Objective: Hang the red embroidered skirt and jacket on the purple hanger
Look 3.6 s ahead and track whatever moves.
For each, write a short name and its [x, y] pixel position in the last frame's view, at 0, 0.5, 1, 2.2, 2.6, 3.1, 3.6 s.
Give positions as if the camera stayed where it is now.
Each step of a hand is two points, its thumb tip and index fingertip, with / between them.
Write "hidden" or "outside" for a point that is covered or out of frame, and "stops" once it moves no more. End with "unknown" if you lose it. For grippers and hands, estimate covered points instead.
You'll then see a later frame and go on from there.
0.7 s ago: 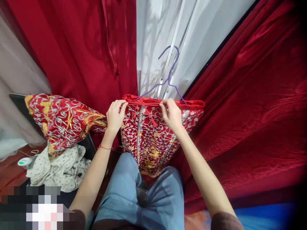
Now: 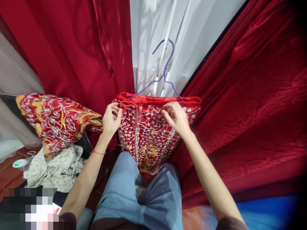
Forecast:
red embroidered skirt: [153, 133] [151, 132] [154, 132] [150, 129] [148, 127] [151, 130] [149, 130]
left hand: [121, 110]/[118, 103] [122, 98]/[125, 95] [123, 97]/[117, 91] [116, 116]/[112, 111] [123, 96]/[126, 94] [121, 91]/[121, 89] [122, 84]/[121, 85]
right hand: [164, 110]/[163, 107] [193, 105]/[194, 103] [195, 105]/[197, 101] [180, 119]/[199, 114] [194, 107]/[193, 103] [194, 120]/[190, 123] [194, 106]/[193, 105]

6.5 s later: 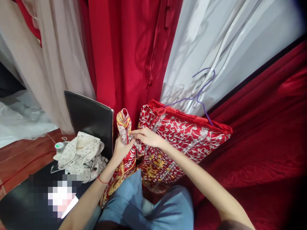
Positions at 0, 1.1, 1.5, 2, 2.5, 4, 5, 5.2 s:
red embroidered skirt: [177, 146] [171, 150] [177, 155] [177, 155] [177, 155] [173, 153] [178, 152] [177, 150]
red and gold embroidered jacket: [124, 153] [155, 99] [187, 98] [179, 104] [167, 105] [180, 114] [178, 109] [178, 111]
left hand: [135, 137]/[133, 136] [163, 103]/[160, 102] [192, 113]/[186, 109] [170, 101]/[166, 102] [152, 98]/[148, 90] unknown

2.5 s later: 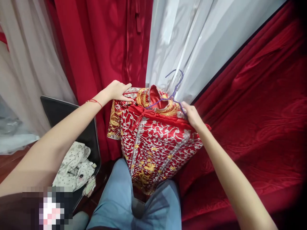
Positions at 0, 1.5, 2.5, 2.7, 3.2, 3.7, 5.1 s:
red and gold embroidered jacket: [146, 103] [158, 112] [156, 107] [157, 109] [153, 106] [155, 110] [133, 111]

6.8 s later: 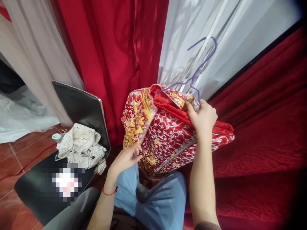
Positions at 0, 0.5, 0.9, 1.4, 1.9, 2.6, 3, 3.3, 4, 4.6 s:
red embroidered skirt: [170, 139] [173, 141] [173, 140] [171, 144] [171, 144] [171, 144] [171, 144] [171, 144] [171, 144] [179, 147]
red and gold embroidered jacket: [139, 116] [142, 119] [142, 122] [139, 119] [134, 114] [134, 115] [135, 113] [141, 110] [143, 109] [147, 112]
left hand: [141, 153]/[142, 150] [150, 97]/[148, 95] [166, 89]/[160, 86] [174, 100]/[165, 97] unknown
right hand: [187, 102]/[192, 107] [185, 102]/[192, 106] [187, 102]/[191, 108] [199, 97]/[188, 106] [180, 101]/[182, 106] [182, 111]/[186, 112] [202, 104]/[199, 103] [204, 107]/[207, 102] [238, 117]/[234, 117] [252, 131]/[247, 123]

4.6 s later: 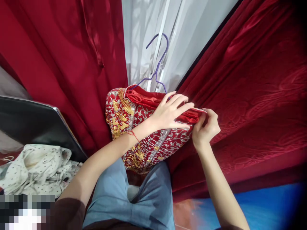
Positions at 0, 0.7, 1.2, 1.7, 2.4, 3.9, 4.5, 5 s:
red embroidered skirt: [153, 142] [155, 139] [153, 140] [154, 140] [151, 143] [138, 148] stops
red and gold embroidered jacket: [120, 114] [122, 114] [121, 114] [120, 114] [122, 116] [169, 107] [161, 121] [149, 135]
left hand: [188, 121]/[189, 105] [196, 111]/[187, 114] [188, 101]/[187, 101] [177, 106]/[180, 97] [178, 110]/[177, 105] [150, 85]/[142, 89] [144, 82]/[141, 87] [123, 92]/[118, 91]
right hand: [204, 114]/[201, 109] [188, 127]/[186, 126] [198, 143]/[195, 131] [203, 146]/[201, 138] [198, 118]/[198, 115] [228, 104]/[218, 105] [152, 127]/[149, 121] [160, 107]/[165, 103]

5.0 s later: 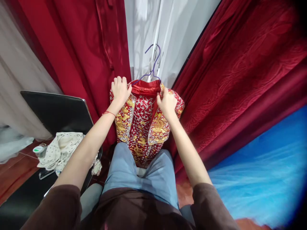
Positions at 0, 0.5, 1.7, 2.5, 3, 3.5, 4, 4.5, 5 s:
red and gold embroidered jacket: [153, 118] [141, 112] [148, 109] [149, 108] [148, 112] [149, 112] [149, 111] stops
right hand: [159, 95]/[163, 93] [180, 80]/[178, 87] [156, 145]/[156, 147] [150, 144]/[149, 145] [143, 149]/[142, 151] unknown

